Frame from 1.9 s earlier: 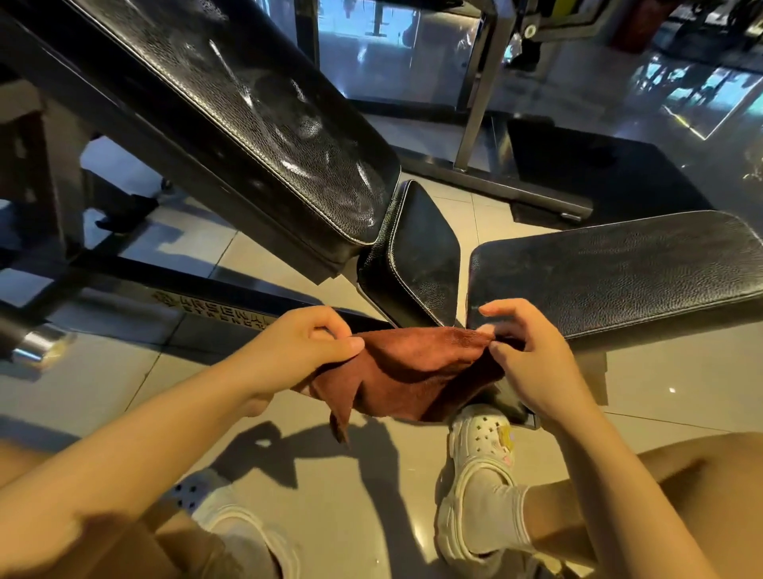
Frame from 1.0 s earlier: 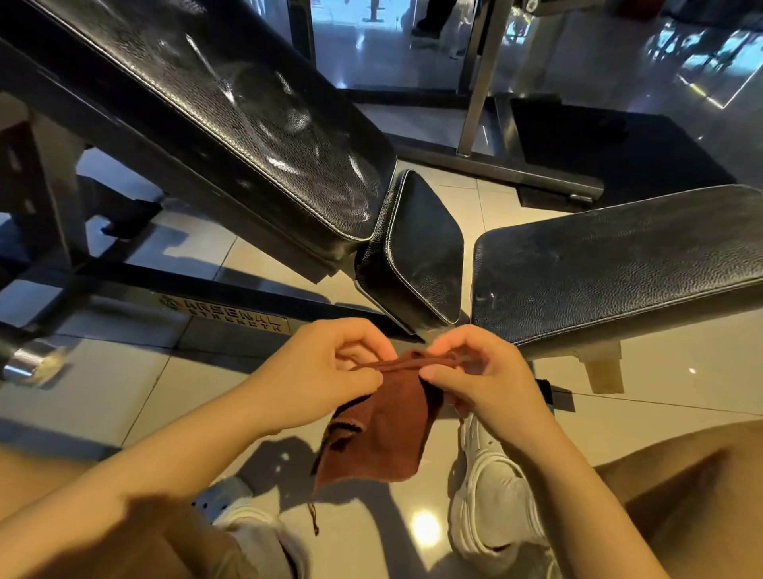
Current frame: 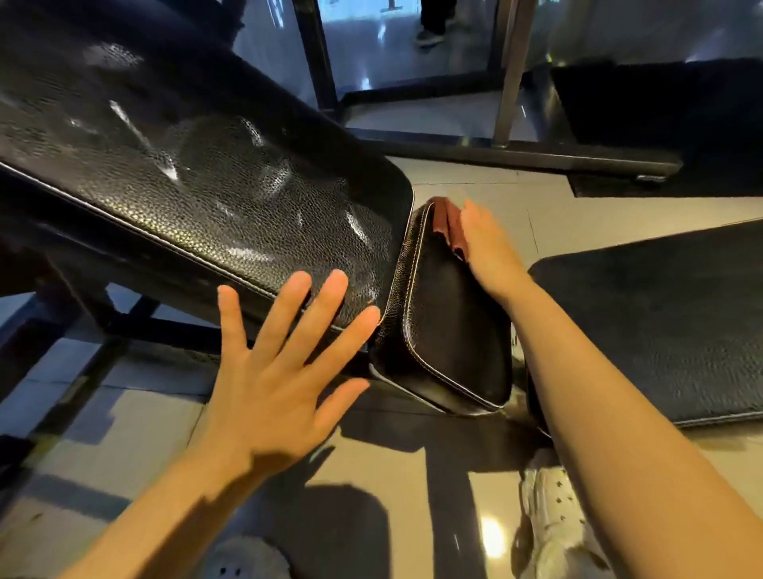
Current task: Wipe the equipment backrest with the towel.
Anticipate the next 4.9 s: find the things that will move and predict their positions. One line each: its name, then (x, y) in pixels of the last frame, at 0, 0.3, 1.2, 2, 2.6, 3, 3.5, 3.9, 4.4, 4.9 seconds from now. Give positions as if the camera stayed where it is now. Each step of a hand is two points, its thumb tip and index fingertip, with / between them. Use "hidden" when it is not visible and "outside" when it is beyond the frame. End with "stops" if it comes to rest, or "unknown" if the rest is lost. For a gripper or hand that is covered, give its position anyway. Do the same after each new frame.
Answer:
reddish-brown towel: (453, 229) (458, 347) (438, 250) (432, 366) (442, 375) (432, 359) (468, 397) (456, 361) (447, 329) (429, 281)
left hand: (359, 370)/(371, 298) (369, 377)/(373, 295) (363, 369)/(372, 295) (312, 414)/(308, 332) (286, 419)/(268, 335) (314, 414)/(287, 332) (310, 422)/(283, 337) (328, 440)/(322, 355) (324, 451)/(316, 359) (323, 444)/(326, 359)
right hand: (456, 214)/(459, 211) (464, 357)/(472, 302) (420, 236)/(429, 198) (392, 375)/(432, 306) (407, 383)/(469, 324) (393, 381)/(444, 302) (447, 444)/(455, 348) (438, 379)/(462, 298) (446, 321)/(460, 276) (433, 293)/(427, 238)

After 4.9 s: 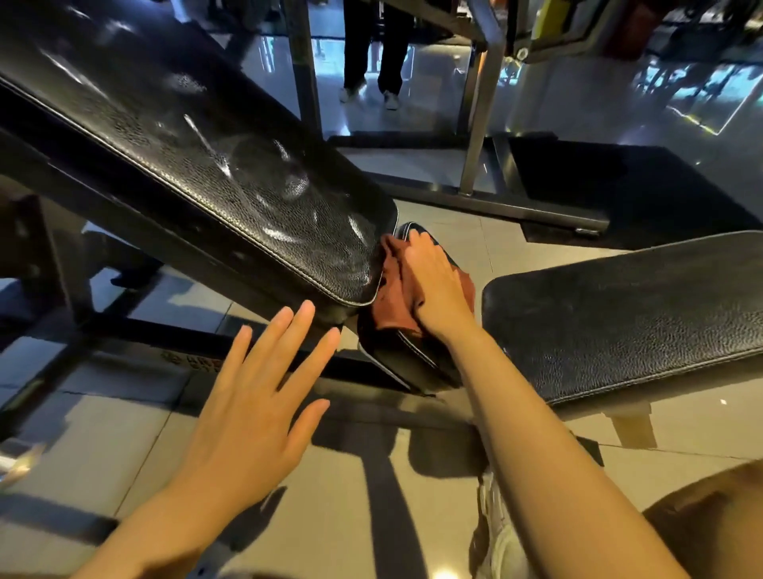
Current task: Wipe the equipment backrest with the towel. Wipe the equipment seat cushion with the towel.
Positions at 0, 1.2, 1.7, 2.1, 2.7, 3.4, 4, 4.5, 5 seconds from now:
reddish-brown towel: (408, 284) (357, 465) (219, 423) (134, 512) (241, 457) (141, 517) (284, 334) (294, 245) (273, 217)
left hand: (321, 397)/(330, 326) (355, 438)/(355, 408) (110, 377)/(146, 371) outside (46, 425)/(67, 417) (120, 371)/(131, 370) (183, 240)/(184, 249) (180, 127)/(201, 119) (131, 148)/(73, 77)
right hand: (411, 293)/(407, 250) (364, 384)/(344, 378) (297, 393)/(264, 363) (258, 399)/(237, 390) (341, 352)/(299, 340) (120, 526)/(221, 436) (327, 210)/(323, 217) (317, 148)/(317, 127) (192, 174)/(199, 121)

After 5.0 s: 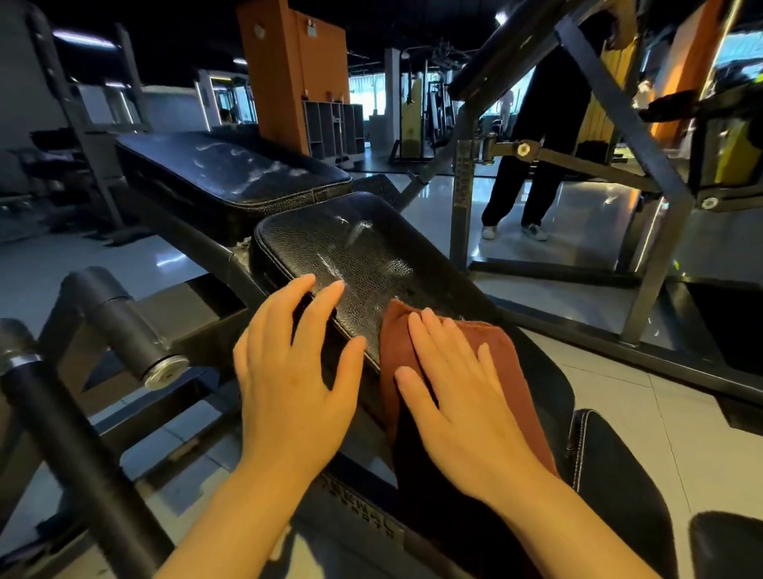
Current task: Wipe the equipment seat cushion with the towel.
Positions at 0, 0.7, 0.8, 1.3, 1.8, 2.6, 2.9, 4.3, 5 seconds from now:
reddish-brown towel: (459, 412) (443, 427) (417, 388) (481, 443) (463, 413) (381, 293) (383, 294) (343, 307) (347, 314)
left hand: (359, 336)/(337, 280) (396, 416)/(293, 308) (394, 408)/(290, 312) (345, 418)/(289, 315) (278, 317)/(238, 230) (249, 262)/(261, 217) (258, 259)/(261, 215) (235, 248)/(246, 202) (224, 229)/(245, 196)
right hand: (399, 363)/(409, 307) (392, 350)/(399, 293) (344, 300)/(348, 249) (422, 347)/(421, 300) (410, 331)/(413, 283) (335, 280)/(358, 232) (326, 216)/(334, 185) (274, 256)/(271, 210) (280, 242)/(280, 201)

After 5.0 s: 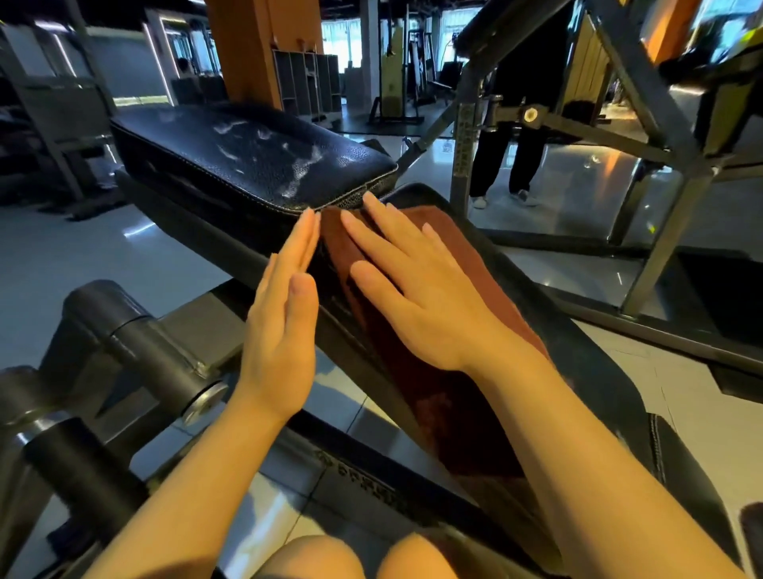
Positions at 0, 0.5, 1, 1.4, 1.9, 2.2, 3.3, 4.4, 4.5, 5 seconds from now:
reddish-brown towel: (439, 346) (529, 426) (490, 355) (527, 399) (566, 428) (586, 485) (614, 474) (619, 507) (576, 472) (540, 421)
left hand: (310, 261)/(314, 207) (327, 281)/(323, 222) (335, 291)/(315, 228) (360, 294)/(325, 226) (432, 379)/(441, 308) (444, 381)/(456, 308) (463, 405)/(475, 337) (467, 407)/(476, 330) (463, 401)/(467, 320) (412, 352)/(401, 279)
right hand: (356, 263)/(345, 207) (467, 354)/(442, 294) (435, 255)/(435, 213) (459, 288)/(455, 244) (523, 330)/(531, 289) (539, 387)/(547, 333) (590, 372)/(573, 336) (556, 448)/(549, 367) (500, 435)/(500, 348) (503, 326)/(512, 286)

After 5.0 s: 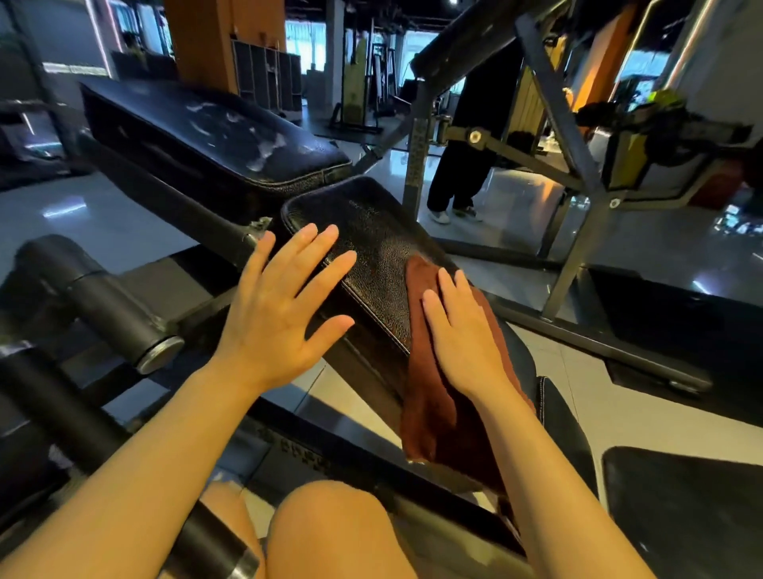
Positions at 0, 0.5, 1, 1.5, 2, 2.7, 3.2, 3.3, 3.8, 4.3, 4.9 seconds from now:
reddish-brown towel: (453, 370) (443, 415) (469, 460) (411, 404) (424, 417) (413, 417) (331, 313) (352, 351) (331, 336) (372, 380) (324, 299)
left hand: (352, 302)/(347, 245) (278, 418)/(269, 368) (243, 484)/(250, 447) (237, 489)/(242, 439) (241, 502)/(242, 434) (196, 420)/(191, 364) (193, 427)/(188, 363) (190, 428)/(182, 363) (192, 379)/(187, 325) (194, 401)/(196, 342) (186, 397)/(188, 336)
right hand: (428, 293)/(439, 265) (407, 359)/(438, 314) (444, 435)/(471, 360) (382, 366)/(417, 297) (392, 372)/(432, 313) (383, 372)/(429, 314) (292, 267)/(329, 215) (320, 304)/(358, 247) (292, 263)/(340, 204) (337, 326)/(387, 281) (266, 240)/(314, 193)

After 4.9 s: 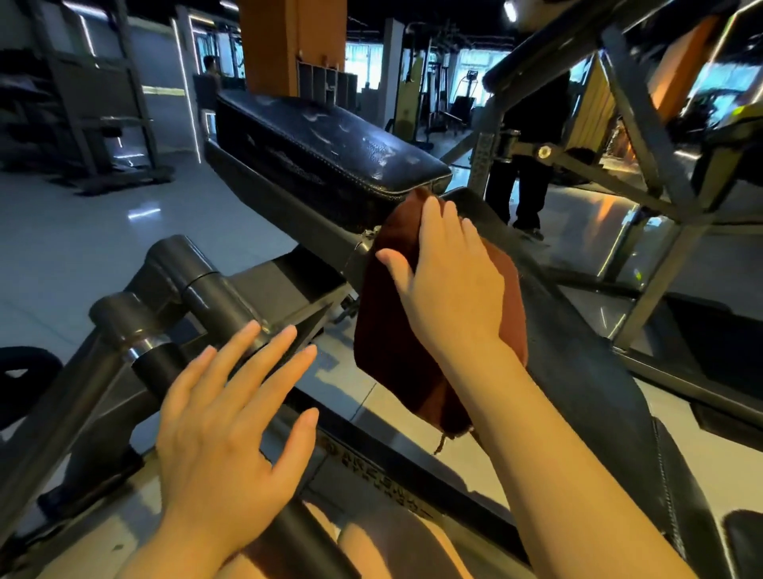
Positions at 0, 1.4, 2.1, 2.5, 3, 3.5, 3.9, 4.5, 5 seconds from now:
reddish-brown towel: (432, 313) (621, 534) (580, 470) (608, 509) (582, 469) (536, 400) (520, 377) (528, 387) (474, 320)
left hand: (310, 404)/(309, 341) (433, 482)/(446, 400) (436, 482)/(433, 417) (424, 462)/(407, 394) (401, 449)/(377, 385) (348, 385)/(340, 323) (314, 363)/(293, 312) (313, 381)/(287, 327) (313, 406)/(306, 346)
right hand: (380, 248)/(428, 202) (588, 507)/(617, 419) (513, 412)/(545, 340) (573, 439)/(586, 364) (520, 419)/(546, 341) (497, 291)/(506, 252) (487, 269)/(497, 237) (484, 285)/(486, 242) (430, 211)/(427, 201)

